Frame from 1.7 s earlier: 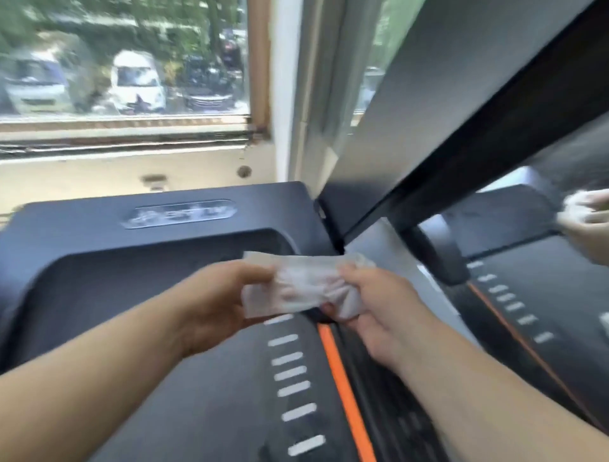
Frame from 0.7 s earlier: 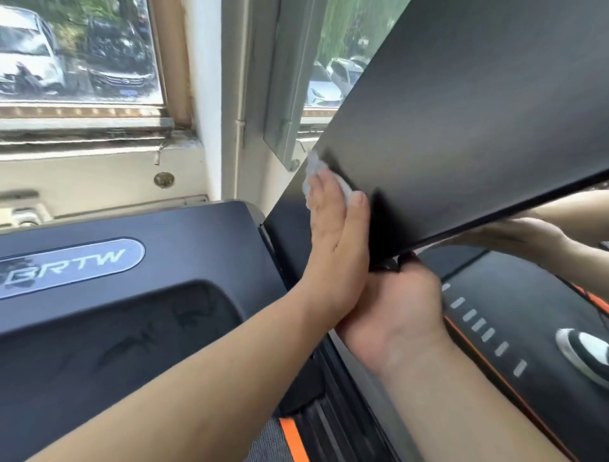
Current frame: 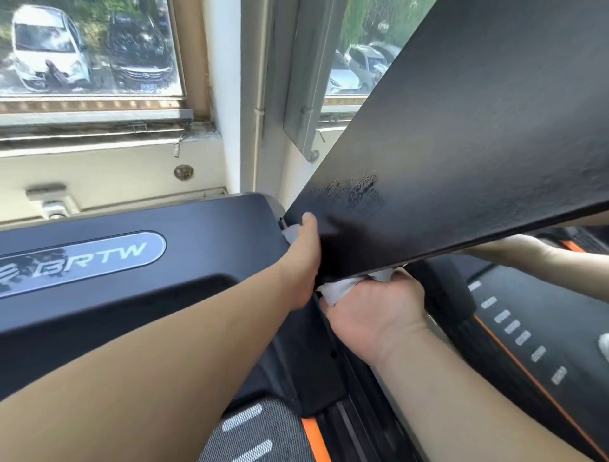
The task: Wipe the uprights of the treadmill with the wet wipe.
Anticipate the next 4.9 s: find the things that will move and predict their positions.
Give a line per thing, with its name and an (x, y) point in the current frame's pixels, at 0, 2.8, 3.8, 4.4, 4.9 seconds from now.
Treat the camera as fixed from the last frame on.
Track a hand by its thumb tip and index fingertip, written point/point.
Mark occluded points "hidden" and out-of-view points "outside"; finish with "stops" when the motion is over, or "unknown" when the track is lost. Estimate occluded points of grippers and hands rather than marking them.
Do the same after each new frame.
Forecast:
white wet wipe: (293, 233) (323, 161) (382, 180) (536, 98) hidden
white wet wipe: (352, 283) hidden outside outside outside
left hand: (315, 211)/(327, 228) (374, 144)/(345, 147) (422, 183)/(400, 174) unknown

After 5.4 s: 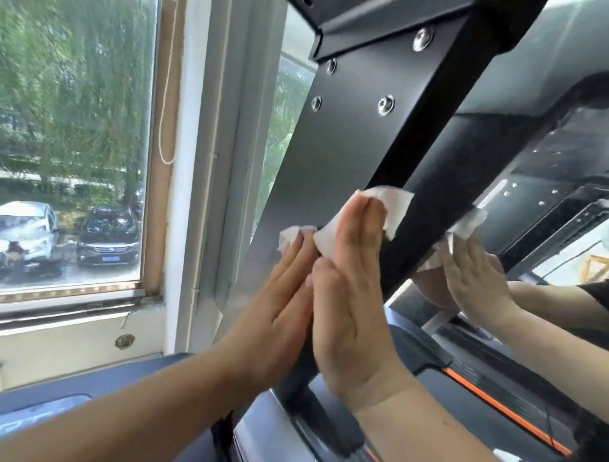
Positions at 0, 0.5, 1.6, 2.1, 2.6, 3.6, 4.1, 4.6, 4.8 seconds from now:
white wet wipe: (296, 240) (275, 230) hidden hidden (275, 243) (244, 281) (199, 413) outside outside
white wet wipe: (366, 217) (389, 215) (456, 105) (426, 162) (396, 219) (273, 352) (224, 408) outside outside
left hand: (323, 269)/(322, 225) (308, 212)/(310, 215) unknown
right hand: (462, 267)/(451, 230) (453, 245)/(446, 219) (503, 192)/(514, 173) unknown

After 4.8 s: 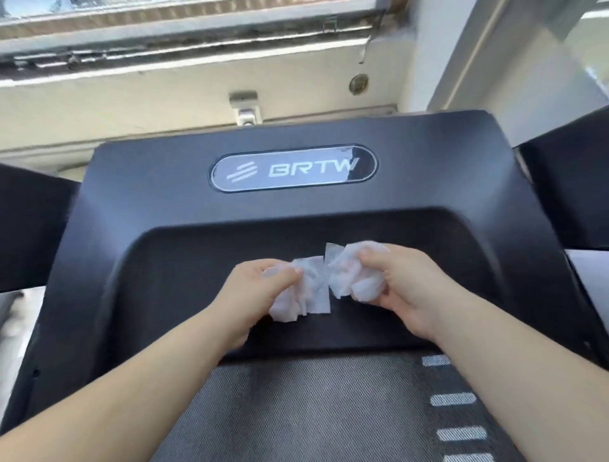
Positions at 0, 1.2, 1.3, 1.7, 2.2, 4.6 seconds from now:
white wet wipe: (303, 288) (278, 322) (258, 341) (83, 432) outside outside
white wet wipe: (356, 271) (332, 241) (314, 239) (146, 302) (86, 317) hidden
left hand: (301, 270)/(301, 283) (271, 303)/(288, 293) (239, 323)/(263, 313) (87, 350)/(92, 346) outside outside
right hand: (356, 262)/(345, 256) (339, 228)/(337, 227) (308, 231)/(295, 227) (133, 287)/(117, 300) (50, 284)/(35, 297) unknown

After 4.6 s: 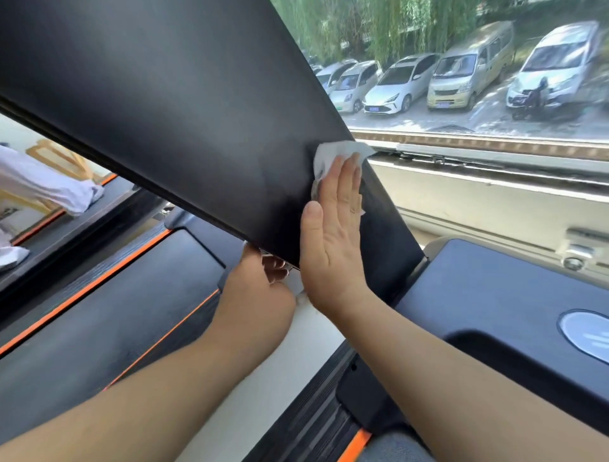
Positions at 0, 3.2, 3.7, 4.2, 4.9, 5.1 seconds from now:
white wet wipe: (284, 276) hidden hidden (214, 241) (280, 275) (283, 261)
white wet wipe: (339, 174) hidden (295, 123) (219, 130) (311, 266) (306, 270)

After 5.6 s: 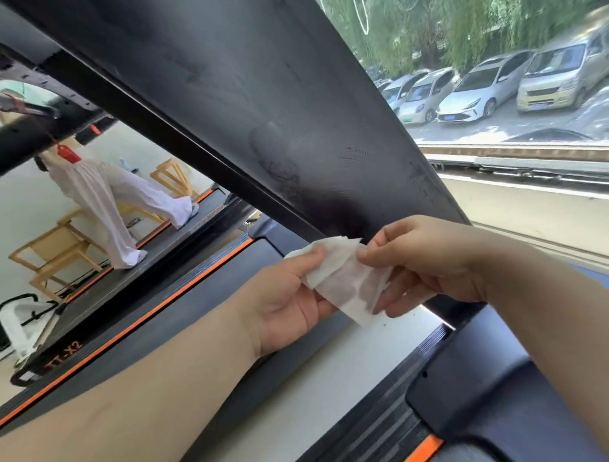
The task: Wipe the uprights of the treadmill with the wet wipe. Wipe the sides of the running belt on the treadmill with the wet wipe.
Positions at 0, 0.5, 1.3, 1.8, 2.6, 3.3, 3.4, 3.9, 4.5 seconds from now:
white wet wipe: (341, 276) (303, 226) outside (259, 203) (460, 332) (438, 321) (451, 322) outside hidden
white wet wipe: (348, 282) (303, 226) outside (259, 203) (460, 332) (438, 321) (451, 322) outside hidden
left hand: (323, 251)/(344, 248) (280, 176)/(317, 168) outside (323, 190)/(320, 178) (457, 312)/(458, 310) (423, 323)/(436, 304) (437, 323)/(452, 305) outside unknown
right hand: (359, 263)/(369, 272) (331, 142)/(361, 93) (308, 140)/(332, 83) (387, 176)/(400, 187) (535, 309)/(545, 335) (474, 311)/(474, 314) (487, 317)/(488, 319) outside unknown

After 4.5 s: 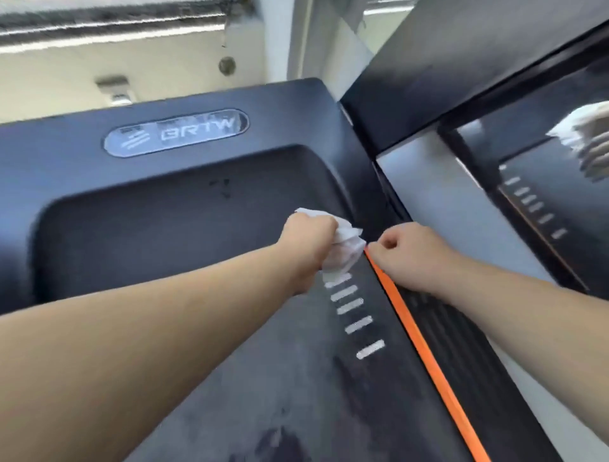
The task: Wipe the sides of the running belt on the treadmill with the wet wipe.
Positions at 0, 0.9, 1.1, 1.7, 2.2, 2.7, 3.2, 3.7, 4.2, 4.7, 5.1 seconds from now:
white wet wipe: (338, 243) (447, 382) (453, 385) (435, 284) (427, 276) (431, 308) (409, 290) (421, 271) (465, 348) (479, 434) (426, 327)
white wet wipe: (338, 243) (447, 382) (453, 385) (435, 284) (427, 276) (431, 308) (409, 290) (421, 271) (465, 348) (479, 434) (426, 327)
left hand: (334, 241)/(340, 240) (443, 370)/(463, 375) (450, 371)/(473, 385) (444, 312)/(451, 284) (443, 319)/(442, 280) (445, 344)/(442, 306) (429, 324)/(419, 286) (446, 296)/(433, 260) (472, 375)/(466, 330) outside/(495, 435) (442, 357)/(439, 321)
right hand: (372, 247)/(393, 266) (436, 303)/(428, 316) (432, 305)/(424, 309) (444, 330)/(455, 309) (439, 333)/(454, 301) (441, 333)/(458, 293) (443, 342)/(459, 287) (493, 347)/(483, 319) (512, 358)/(500, 353) (499, 334)/(519, 365) (507, 350)/(501, 364)

